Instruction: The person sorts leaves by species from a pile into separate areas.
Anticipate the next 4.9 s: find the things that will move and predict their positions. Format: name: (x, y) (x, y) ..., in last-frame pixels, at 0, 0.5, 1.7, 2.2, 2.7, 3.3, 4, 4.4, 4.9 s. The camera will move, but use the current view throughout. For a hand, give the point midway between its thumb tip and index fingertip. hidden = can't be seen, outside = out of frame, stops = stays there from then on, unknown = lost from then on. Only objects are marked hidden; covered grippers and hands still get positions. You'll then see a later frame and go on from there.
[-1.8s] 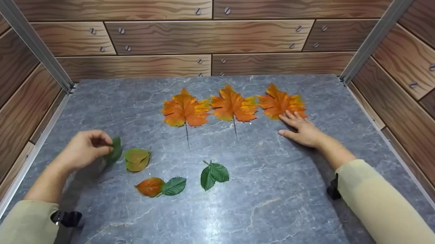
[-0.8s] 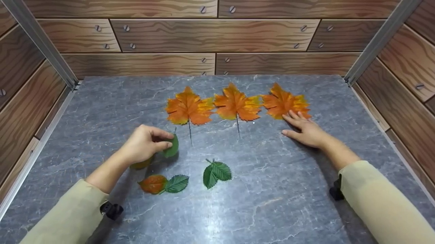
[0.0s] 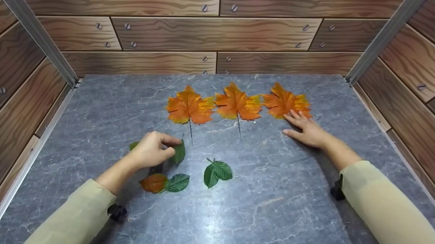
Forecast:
small green leaf: (177, 182) (177, 182) (177, 182) (177, 182) (177, 182) (177, 182) (177, 182) (180, 181) (186, 170)
left hand: (185, 149) (188, 146) (186, 150) (185, 154) (185, 154) (185, 161) (188, 180) (189, 182) (197, 168)

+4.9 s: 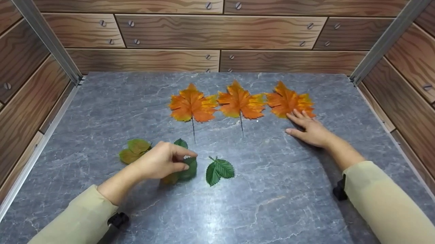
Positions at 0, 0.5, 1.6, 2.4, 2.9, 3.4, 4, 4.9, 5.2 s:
small green leaf: (188, 168) (188, 169) (198, 148) stops
left hand: (200, 166) (197, 167) (208, 148) (204, 155) (204, 164) stops

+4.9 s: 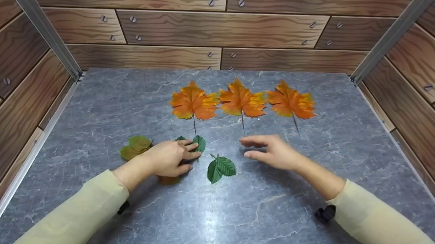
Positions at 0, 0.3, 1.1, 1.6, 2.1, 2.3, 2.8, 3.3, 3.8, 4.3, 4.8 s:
small green leaf: (226, 166) (226, 166) (224, 165) (226, 166) (229, 166) (232, 157) (226, 138) (220, 136) (215, 140) (216, 144) (217, 146)
right hand: (248, 150) (242, 158) (231, 165) (235, 171) (240, 167) (241, 157) (235, 135) (228, 134) (223, 139) (224, 143) (225, 144)

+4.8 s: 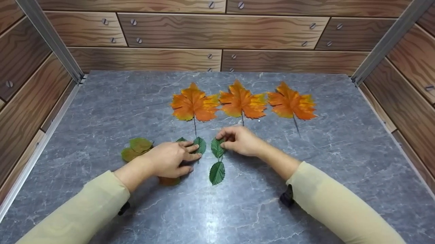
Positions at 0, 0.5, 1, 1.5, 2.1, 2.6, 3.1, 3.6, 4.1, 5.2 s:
small green leaf: (217, 173) (217, 173) (217, 173) (217, 173) (218, 173) (218, 173) (218, 178) (210, 175) (219, 161) (241, 139)
right hand: (226, 146) (232, 143) (224, 157) (221, 169) (220, 172) (220, 173) (221, 173) (219, 172) (227, 161) (250, 143)

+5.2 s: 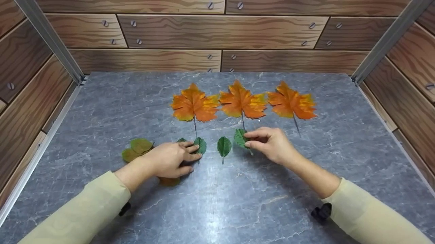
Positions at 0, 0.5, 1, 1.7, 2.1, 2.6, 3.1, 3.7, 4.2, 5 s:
small green leaf: (241, 139) (245, 144) stops
right hand: (250, 143) (253, 148) (253, 151) (259, 153) (256, 164) stops

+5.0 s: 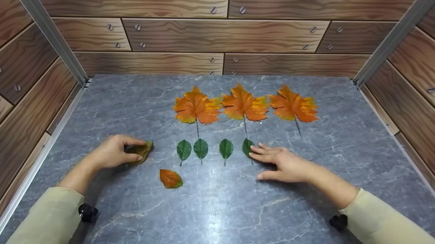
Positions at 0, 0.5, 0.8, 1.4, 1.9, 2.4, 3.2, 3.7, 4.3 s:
small orange leaf with olive underside: (141, 148) (143, 149) (148, 149) (150, 141) (141, 124) (133, 120) stops
left hand: (153, 153) (156, 154) (158, 158) (153, 146) (148, 124) (141, 121) (139, 124) stops

